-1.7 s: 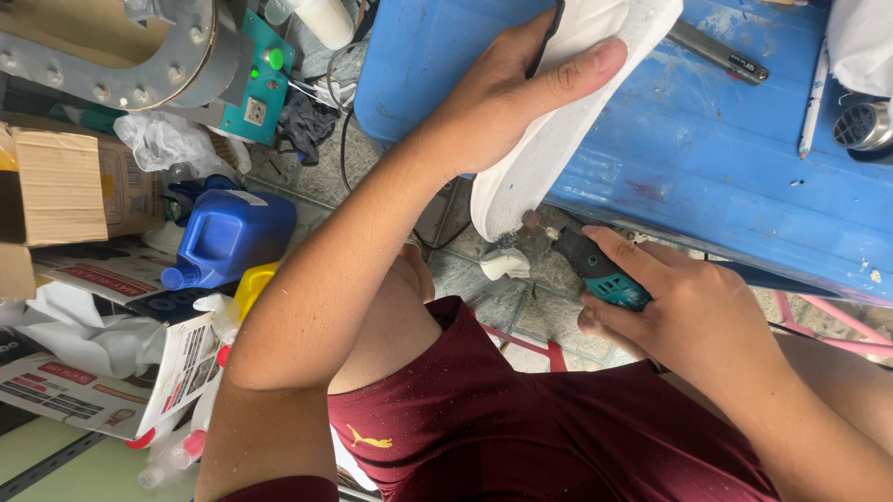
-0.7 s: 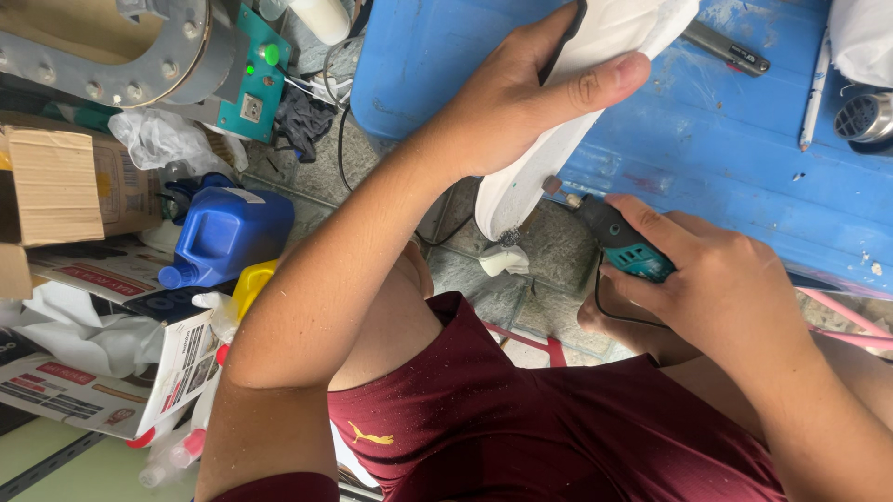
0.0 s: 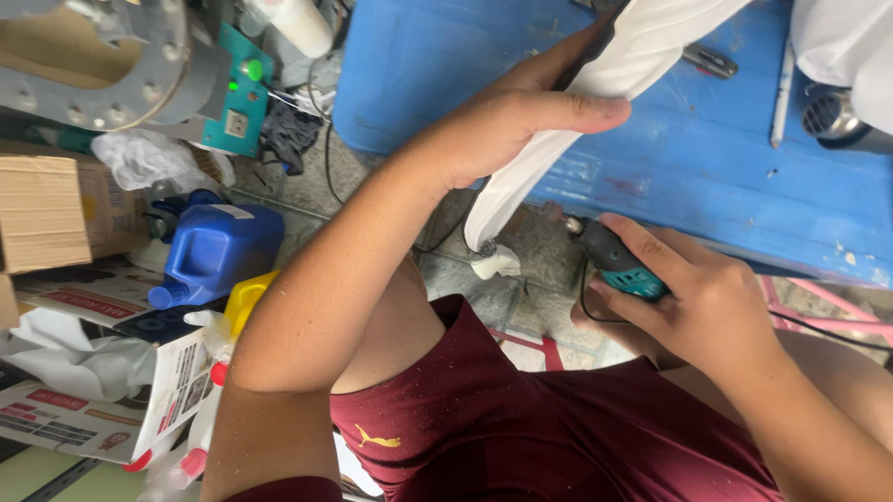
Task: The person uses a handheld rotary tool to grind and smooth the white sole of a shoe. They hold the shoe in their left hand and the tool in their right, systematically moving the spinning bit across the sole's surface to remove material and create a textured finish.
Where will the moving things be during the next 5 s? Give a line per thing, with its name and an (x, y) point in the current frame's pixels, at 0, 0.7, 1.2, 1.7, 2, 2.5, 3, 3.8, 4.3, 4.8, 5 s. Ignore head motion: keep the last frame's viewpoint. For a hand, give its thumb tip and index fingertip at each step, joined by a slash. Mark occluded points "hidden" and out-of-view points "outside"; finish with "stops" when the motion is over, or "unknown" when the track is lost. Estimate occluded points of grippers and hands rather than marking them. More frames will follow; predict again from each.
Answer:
white shoe sole: (603, 86) (610, 97) (609, 93) (603, 88) (600, 86) (588, 87) (585, 87) stops
teal and black rotary tool: (621, 268) (602, 260) (591, 266) (597, 260) (594, 267) (593, 267) (590, 271) (592, 268) (588, 276) (589, 273) (592, 268)
left hand: (616, 116)/(618, 27) (628, 150)/(634, 36) (627, 144)/(630, 27) (623, 137)/(622, 28) (618, 134)/(619, 30) (612, 127)/(613, 25) unknown
right hand: (600, 289)/(611, 219) (582, 278)/(590, 209) (576, 291)/(576, 224) (577, 284)/(581, 215) (577, 293)/(578, 223) (573, 297)/(575, 224) (568, 315)/(571, 228) (573, 304)/(576, 227) stops

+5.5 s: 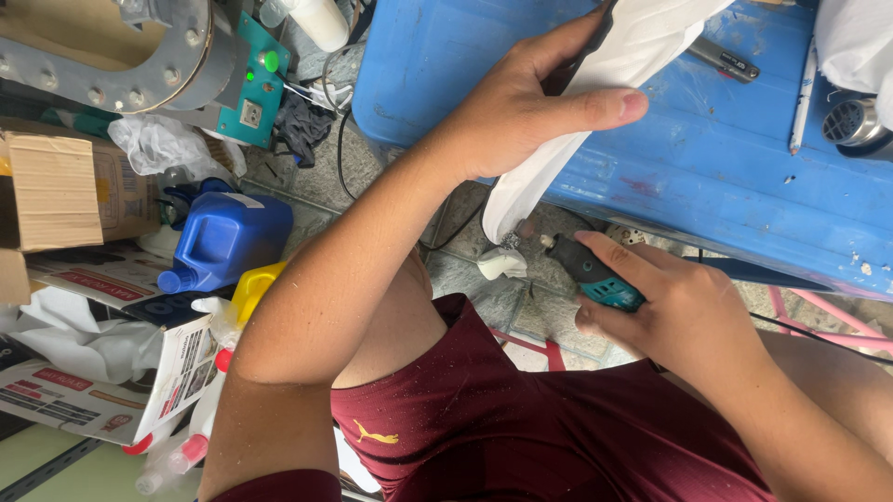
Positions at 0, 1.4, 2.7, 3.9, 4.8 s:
white shoe sole: (600, 81) (583, 112) (591, 119) (584, 121) (576, 120)
teal and black rotary tool: (600, 280) (655, 256) (610, 264) (598, 277) (594, 285)
left hand: (631, 115)/(631, 10) (605, 91)/(625, 44) (632, 95)/(632, 61) (626, 85)/(627, 67) (619, 75)/(609, 64)
right hand: (580, 319)/(583, 236) (625, 280)/(646, 205) (590, 292)/(601, 216) (580, 309)/(581, 225) (573, 313)/(573, 231)

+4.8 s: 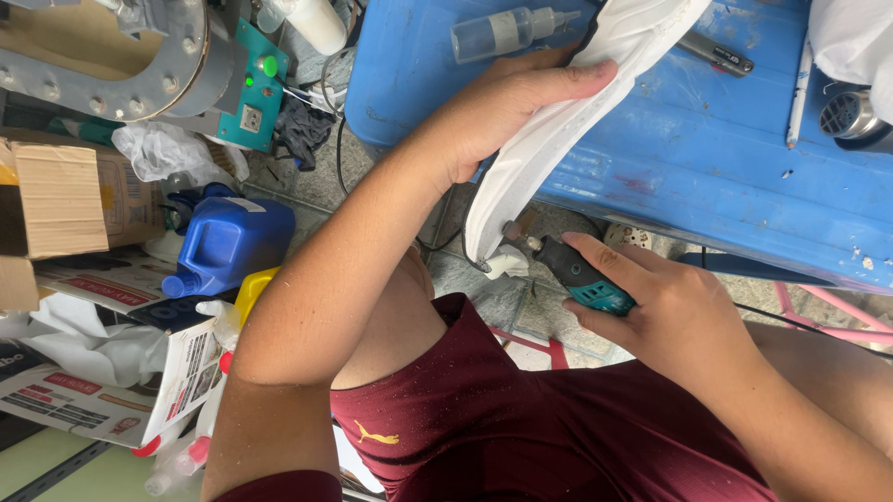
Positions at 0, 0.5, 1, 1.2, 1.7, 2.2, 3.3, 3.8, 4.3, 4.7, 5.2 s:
white shoe sole: (567, 120) (543, 123) (526, 167) (527, 170) (524, 168) (523, 169) (528, 169) (508, 170) (511, 183) stops
teal and black rotary tool: (589, 284) (666, 263) (665, 247) (653, 250) (645, 250) (634, 257) (604, 280) (669, 255) (663, 236) stops
left hand: (606, 74)/(600, 63) (562, 76)/(575, 101) (562, 127)/(561, 152) (563, 123)/(559, 158) (559, 114)/(564, 154) (557, 112)/(561, 154) (563, 116)/(569, 152) (541, 122)/(543, 150) (554, 147)/(536, 162) (558, 151)/(546, 158) (559, 161)/(549, 149)
right hand: (568, 313)/(567, 231) (633, 291)/(655, 207) (629, 274)/(659, 192) (622, 276)/(646, 196) (617, 275)/(641, 197) (606, 284)/(625, 205) (586, 308)/(592, 226) (632, 284)/(659, 198) (623, 262)/(661, 183) (618, 264)/(655, 188) (622, 263)/(663, 184)

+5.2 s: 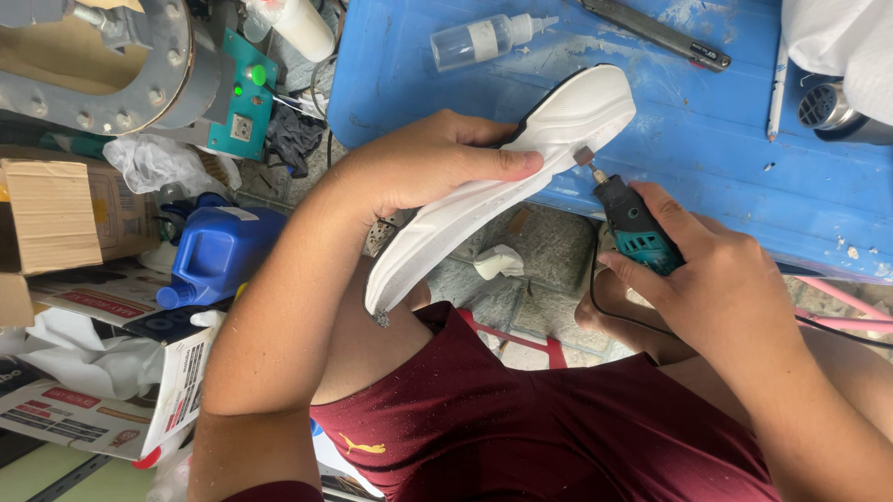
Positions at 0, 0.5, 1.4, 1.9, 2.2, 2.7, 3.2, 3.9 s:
white shoe sole: (491, 192) (470, 191) (476, 262) (532, 138) (530, 102) (539, 78) (554, 85) (550, 93)
teal and black rotary tool: (642, 237) (680, 256) (677, 221) (692, 212) (686, 218) (644, 248) (632, 237) (623, 235)
left hand: (534, 164)/(529, 151) (503, 144)/(511, 169) (503, 168)/(548, 164) (466, 207)/(495, 138) (508, 182)/(521, 115) (503, 54)/(546, 11) (565, 47)/(592, 28) (578, 56)/(593, 12)
right hand: (605, 263)/(642, 182) (646, 292)/(675, 203) (641, 251)/(639, 195) (670, 211)/(668, 167) (663, 214)/(661, 173) (605, 276)/(644, 205) (618, 278)/(635, 192) (608, 265)/(606, 186)

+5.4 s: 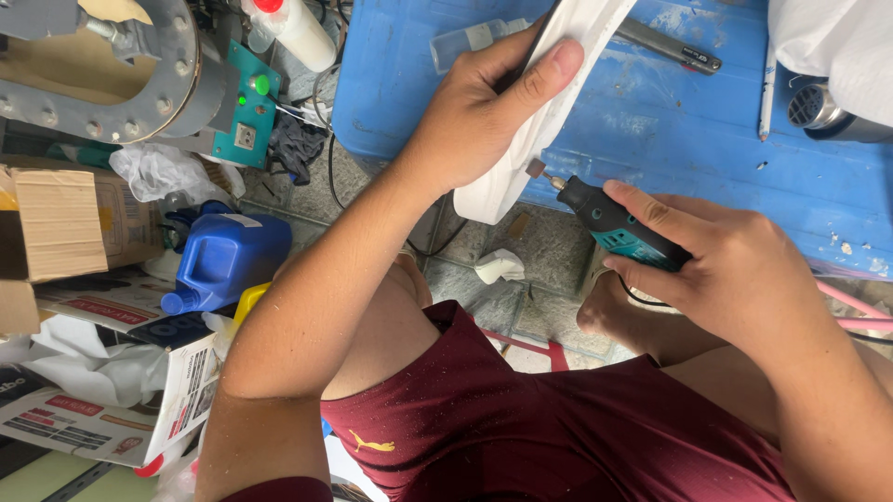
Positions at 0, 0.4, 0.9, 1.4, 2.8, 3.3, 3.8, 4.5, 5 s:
white shoe sole: (551, 98) (553, 94) (556, 95) (554, 93) (555, 69) (545, 68) (537, 67) (462, 89) (488, 125)
teal and black rotary tool: (625, 236) (601, 251) (622, 240) (626, 236) (638, 221) (624, 228) (621, 233) (669, 214) (669, 193)
left hand: (561, 66)/(581, 37) (555, 70)/(576, 36) (550, 73)/(574, 51) (544, 68)/(569, 49) (519, 141)/(546, 31) (513, 143)/(538, 33) (501, 143)/(532, 51) (528, 223)/(535, 72) (533, 212)/(536, 68)
right hand: (613, 267)/(610, 189) (593, 289)/(581, 210) (612, 276)/(606, 194) (618, 268)/(612, 190) (633, 250)/(632, 175) (613, 260)/(610, 185) (611, 265)/(609, 190) (662, 237)/(663, 167) (660, 215)/(666, 143)

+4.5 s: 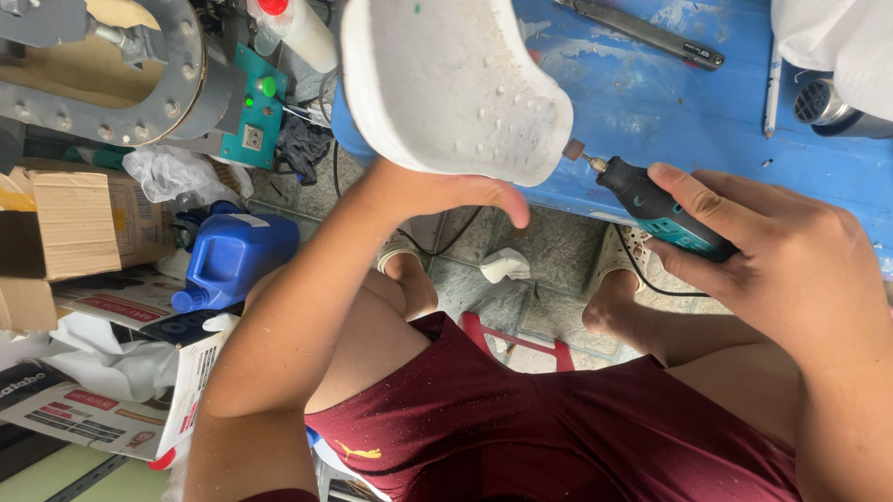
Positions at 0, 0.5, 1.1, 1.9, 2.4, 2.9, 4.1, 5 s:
white shoe sole: (453, 91) (481, 126) (479, 129) (485, 127) (483, 134) (480, 134) (466, 155) (481, 212)
teal and black rotary tool: (667, 216) (666, 195) (652, 214) (657, 206) (652, 215) (666, 202) (648, 222) (676, 205)
left hand: (523, 226)/(528, 72) (529, 214)/(528, 69) (529, 210)/(526, 68) (516, 226)/(509, 89) (511, 237)/(510, 106) (512, 237)/(505, 112) (528, 217)/(518, 96) (516, 204)/(496, 168)
right hand: (660, 240)/(659, 168) (657, 217)/(663, 144) (652, 239)/(643, 169) (656, 236)/(647, 163) (647, 246)/(638, 172) (660, 226)/(654, 154) (646, 253)/(637, 181) (662, 232)/(669, 161)

